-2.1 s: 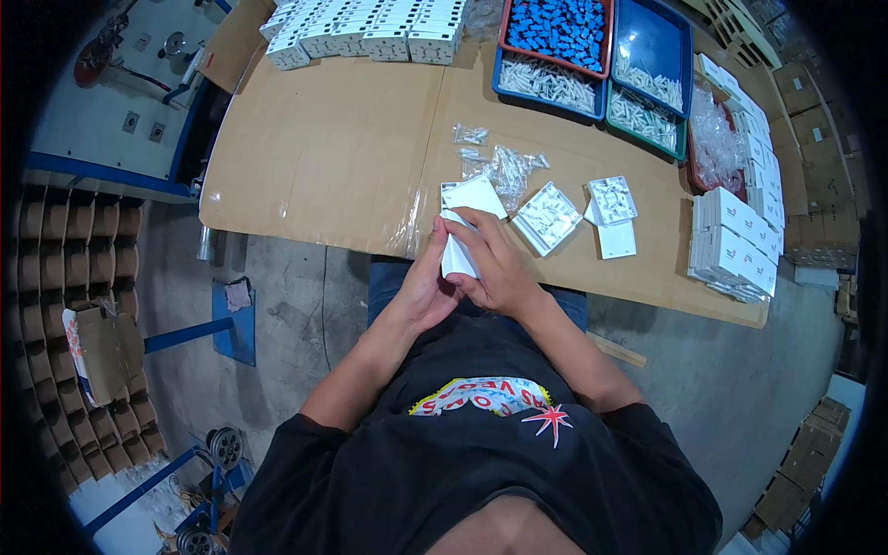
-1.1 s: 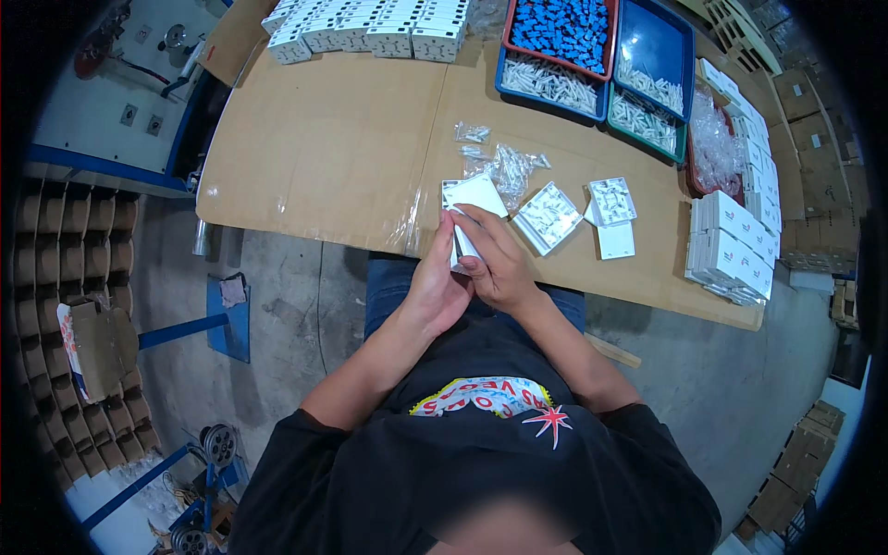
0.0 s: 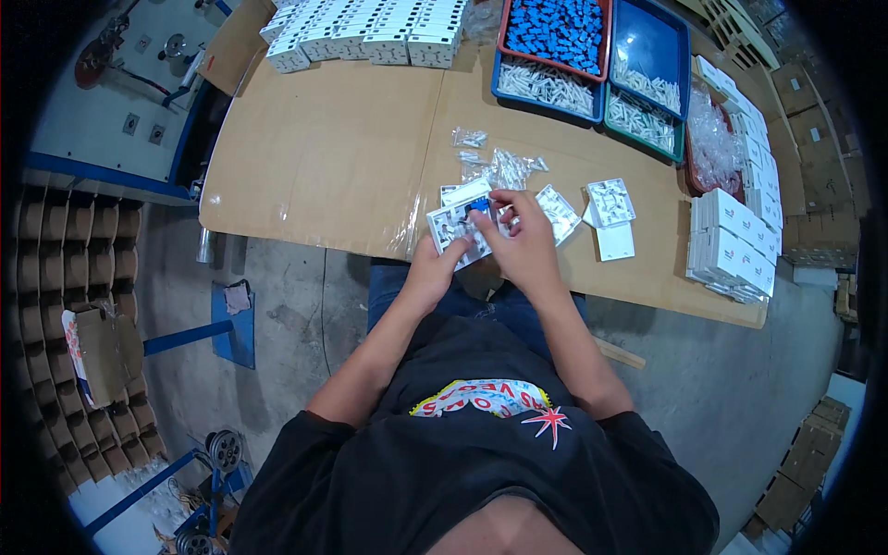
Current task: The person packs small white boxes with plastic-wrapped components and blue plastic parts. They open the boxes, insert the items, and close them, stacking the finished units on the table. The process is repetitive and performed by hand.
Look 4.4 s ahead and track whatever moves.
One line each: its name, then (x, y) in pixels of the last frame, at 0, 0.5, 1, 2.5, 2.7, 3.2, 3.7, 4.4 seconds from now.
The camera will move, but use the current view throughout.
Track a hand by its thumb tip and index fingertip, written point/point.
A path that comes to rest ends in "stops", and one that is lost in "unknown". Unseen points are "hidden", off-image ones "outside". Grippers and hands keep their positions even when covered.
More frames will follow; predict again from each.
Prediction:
white compartmented box base: (462, 230) (522, 201) (473, 255) (442, 252) (449, 246) (463, 250) (448, 252) (438, 241)
white square box lid: (462, 215) (418, 199) stops
small blue plastic part: (479, 205) (472, 216) (464, 229) hidden hidden hidden hidden hidden
left hand: (467, 239)/(472, 226) (417, 195)/(402, 167) (449, 206)/(480, 212) (410, 216)/(456, 208) (420, 216)/(461, 211) (429, 226)/(467, 223) (419, 221)/(456, 224) (409, 214)/(434, 198)
right hand: (480, 214)/(495, 199) (533, 181)/(541, 164) (466, 244)/(463, 211) (557, 74)/(561, 64) (476, 201)/(475, 186) (465, 262)/(465, 253) (459, 251)/(462, 245) (461, 234)/(463, 230)

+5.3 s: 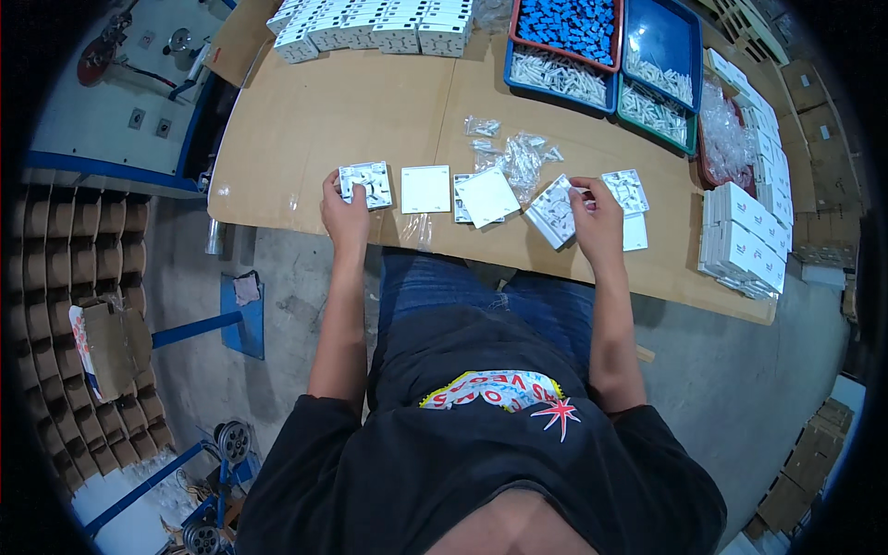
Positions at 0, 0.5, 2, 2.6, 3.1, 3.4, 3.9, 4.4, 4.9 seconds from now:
white square box lid: (487, 197) (487, 197) (478, 187) (407, 174) (472, 198) (521, 191) (551, 177) (514, 182) (483, 207)
white compartmented box base: (463, 200) (463, 200) (463, 200) (463, 200) (473, 202) (477, 203) (485, 196) (467, 195) (458, 202)
left hand: (356, 185)/(338, 172) (390, 188)/(366, 163) (479, 216)/(453, 159) (382, 186)/(379, 156) (473, 218)/(436, 157) (481, 223)/(464, 181) (488, 228)/(458, 163) (455, 206)/(446, 153) (426, 186)/(461, 156)
right hand: (573, 193)/(573, 183) (608, 208)/(610, 199) (614, 215)/(631, 200) (492, 230)/(498, 193) (484, 217)/(491, 184) (539, 182)/(537, 167) (563, 188)/(543, 159) (510, 219)/(517, 172) (456, 234)/(501, 169)

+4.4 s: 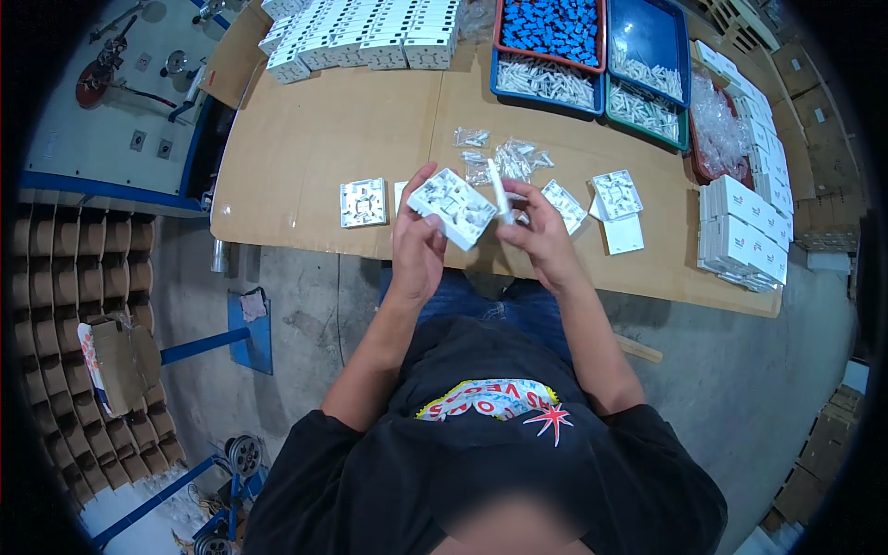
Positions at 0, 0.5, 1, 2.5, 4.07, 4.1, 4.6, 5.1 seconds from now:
white square box lid: (499, 191) (469, 219) (464, 217) (459, 222) (481, 230) (478, 231) (518, 232) (763, 146)
white compartmented box base: (452, 208) (445, 215) (448, 218) (444, 224) (482, 216) (480, 215) (527, 235) (760, 148)
left hand: (442, 219)/(433, 167) (413, 201)/(447, 169) (429, 212)/(453, 169) (410, 207)/(443, 175) (478, 224)/(476, 205) (478, 222)/(476, 205) (495, 214)/(495, 191) (486, 225)/(490, 215)
right hand: (498, 228)/(504, 181) (445, 247)/(487, 180) (441, 256)/(476, 181) (446, 263)/(458, 196) (495, 244)/(498, 224) (493, 246)/(497, 225) (532, 270)/(552, 201) (755, 154)/(774, 160)

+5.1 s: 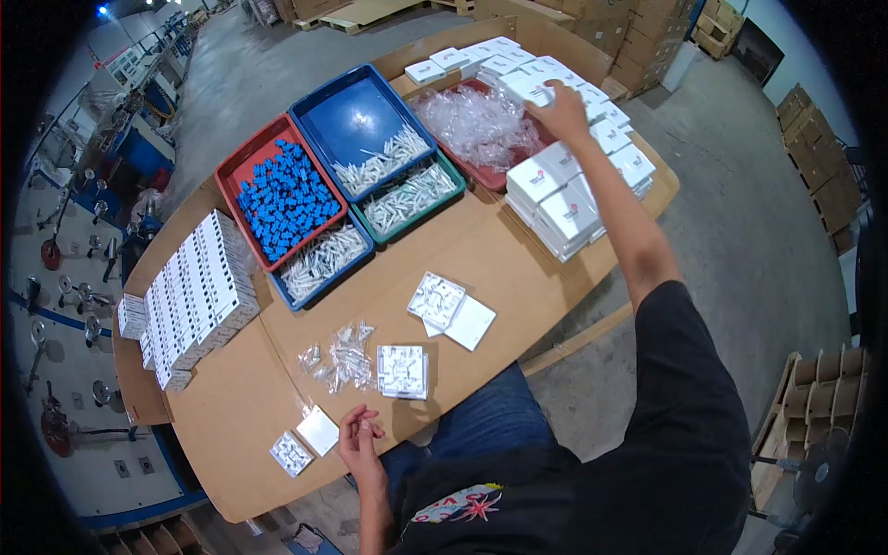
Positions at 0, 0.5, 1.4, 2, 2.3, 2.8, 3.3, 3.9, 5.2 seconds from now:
white compartmented box base: (402, 370) (402, 370) (398, 371) (380, 366) (377, 364) (352, 391) stops
white square box with logo: hidden hidden (412, 389) (408, 379) (404, 382) (400, 371) (382, 420) stops
left hand: (365, 419)/(363, 406) (359, 424)/(361, 416) (428, 391)/(371, 373) (407, 379)/(359, 367) (401, 377)/(363, 369) (378, 401)/(329, 396) (356, 404)/(393, 383) (348, 410)/(383, 384) (354, 413)/(379, 391)
right hand: (525, 106)/(546, 86) (540, 100)/(555, 85) (456, 340)/(453, 328) (427, 378)/(420, 338) (412, 398)/(403, 338) (414, 386)/(402, 346) (414, 435)/(383, 398) (409, 439)/(377, 411) (409, 441)/(372, 416)

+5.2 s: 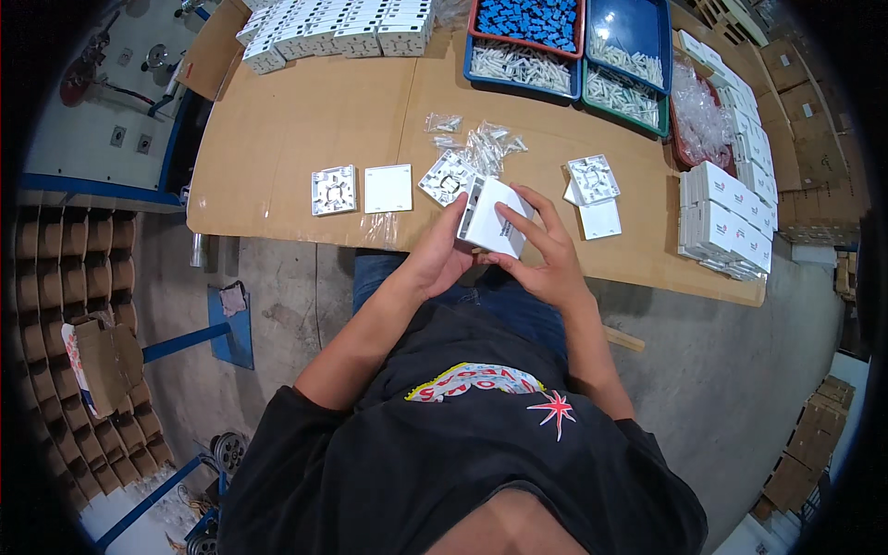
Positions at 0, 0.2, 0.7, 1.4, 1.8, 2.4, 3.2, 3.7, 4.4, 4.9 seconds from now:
white square box with logo: (495, 218) (495, 218) (492, 222) (509, 239) (489, 210) (637, 160) (770, 183) hidden hidden hidden
white compartmented box base: (592, 179) (592, 179) (592, 179) (592, 179) (592, 179) (592, 179) (592, 179) (598, 181) (476, 203) (462, 204)
white square box lid: (599, 218) (599, 218) (599, 218) (599, 218) (599, 218) (599, 218) (599, 218) (597, 212) (503, 238) (528, 228)
left hand: (460, 195)/(494, 198) (464, 195)/(497, 198) (489, 234)/(498, 214) (515, 260)/(522, 241) (481, 213)/(482, 203) (502, 210)/(506, 202) (492, 233)/(494, 232) (497, 225)/(498, 226) (453, 195)/(479, 183) (423, 182)/(468, 172)
right hand: (495, 260)/(498, 207) (492, 261)/(493, 208) (498, 254)/(499, 211) (534, 182)/(523, 202) (506, 236)/(511, 212) (623, 193)/(647, 158) (765, 176)/(776, 180) (576, 206)/(602, 180) (487, 259)/(507, 194) (549, 198)/(535, 193)

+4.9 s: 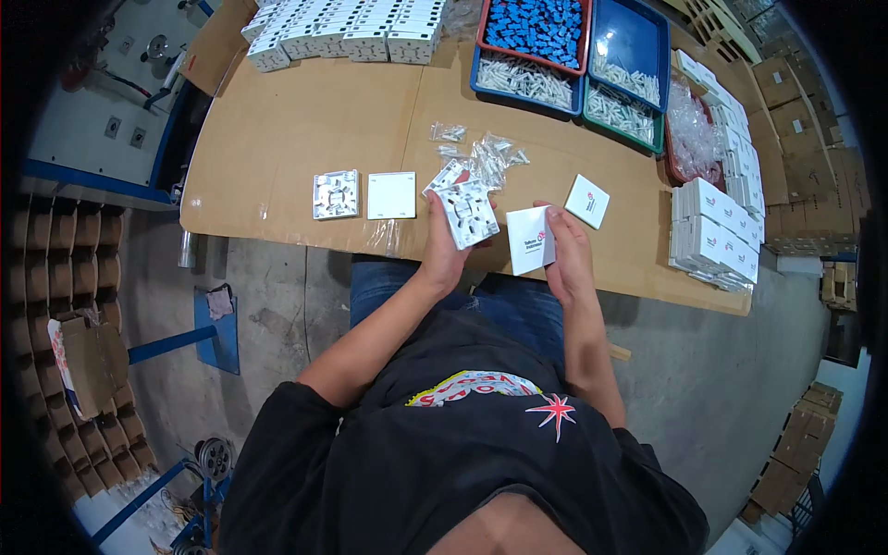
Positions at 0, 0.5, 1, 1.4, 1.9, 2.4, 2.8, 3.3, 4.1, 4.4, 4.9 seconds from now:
white compartmented box base: (451, 180) (451, 180) (451, 180) (451, 180) (451, 180) (451, 180) (451, 180) (451, 180) (451, 180) (460, 190) (486, 226)
white compartmented box base: (468, 214) (488, 233) (479, 217) (481, 218) (476, 215) (504, 231) (503, 231) (745, 227) hidden hidden hidden
white square box lid: (530, 239) (501, 237) (502, 225) (493, 221) (488, 217) (511, 237) (509, 227) (748, 224) hidden hidden hidden
left hand: (429, 190)/(472, 182) (475, 219)/(501, 183) (450, 209)/(475, 175) (460, 210)/(485, 176) (483, 228)/(489, 209) (505, 255)/(507, 210) (482, 223)/(492, 222) (507, 270)/(511, 260) (514, 264)/(516, 256) (474, 231)/(455, 190) (484, 249)/(465, 172)
right hand: (551, 210)/(537, 205) (515, 205)/(517, 191) (480, 241)/(511, 189) (468, 240)/(493, 189) (481, 248)/(502, 184) (547, 183)/(518, 209) (501, 261)/(519, 219) (737, 221)/(752, 229) (645, 203)/(652, 186) (558, 218)/(570, 189) (607, 188)/(560, 177)

